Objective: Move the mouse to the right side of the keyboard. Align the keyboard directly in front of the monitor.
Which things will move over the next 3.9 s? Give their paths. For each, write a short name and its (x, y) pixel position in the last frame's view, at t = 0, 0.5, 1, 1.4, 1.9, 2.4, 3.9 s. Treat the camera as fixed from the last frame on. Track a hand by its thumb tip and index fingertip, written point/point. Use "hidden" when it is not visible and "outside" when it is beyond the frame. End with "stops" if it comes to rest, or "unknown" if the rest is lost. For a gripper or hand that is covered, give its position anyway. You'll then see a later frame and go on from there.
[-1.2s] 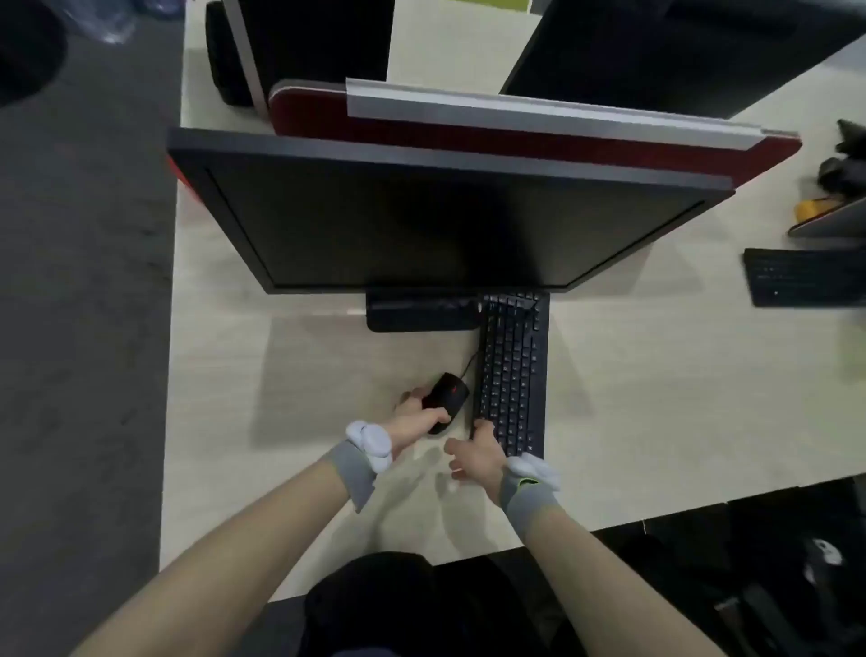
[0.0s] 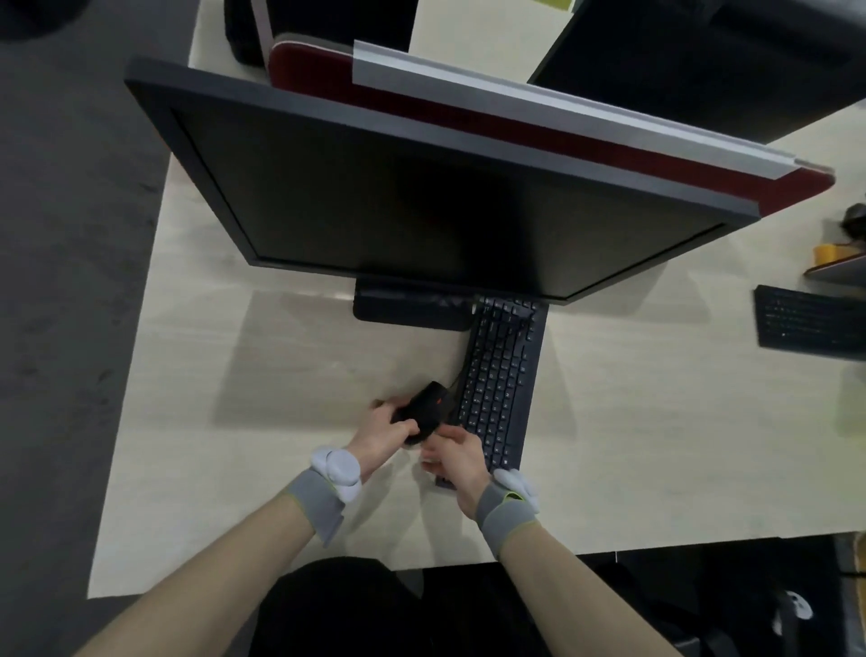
black wired mouse: (424, 410) (486, 419) (595, 445) (615, 436) stops
black wired keyboard: (497, 385) (497, 385) (497, 385) (497, 385) (497, 385) (497, 385) (464, 401)
left hand: (415, 431)/(414, 412) (490, 448)/(486, 420) (624, 489)/(603, 453) (634, 479)/(621, 443) (640, 471)/(620, 437) (594, 443)/(582, 417) (491, 462)/(433, 377)
right hand: (427, 445)/(430, 432) (497, 437)/(503, 438) (604, 463)/(599, 449) (627, 446)/(624, 435) (634, 444)/(641, 435) (638, 442)/(632, 429) (491, 462)/(484, 451)

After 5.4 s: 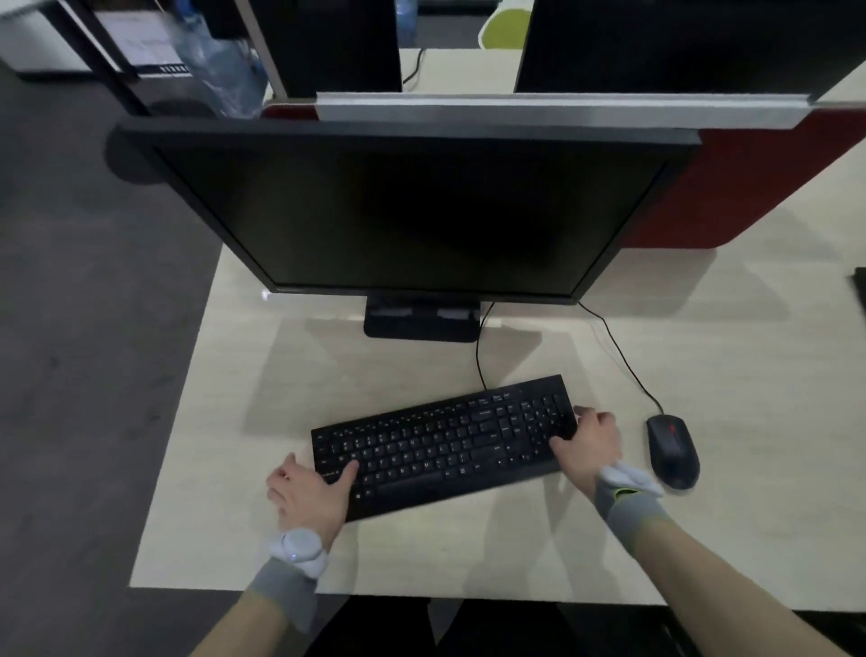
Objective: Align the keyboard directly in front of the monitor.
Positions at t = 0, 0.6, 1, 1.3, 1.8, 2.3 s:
black wired keyboard: (444, 446) (445, 444) (415, 420) stops
left hand: (357, 468)/(291, 464) (346, 455)/(319, 461) (324, 410)/(293, 407) (329, 441)/(290, 408) (323, 440)/(293, 400) (321, 451)/(297, 405)
right hand: (553, 442)/(577, 418) (555, 444)/(568, 426) (530, 454)/(539, 434) (529, 461)/(539, 432) (519, 459)/(537, 427) (520, 458)/(538, 434)

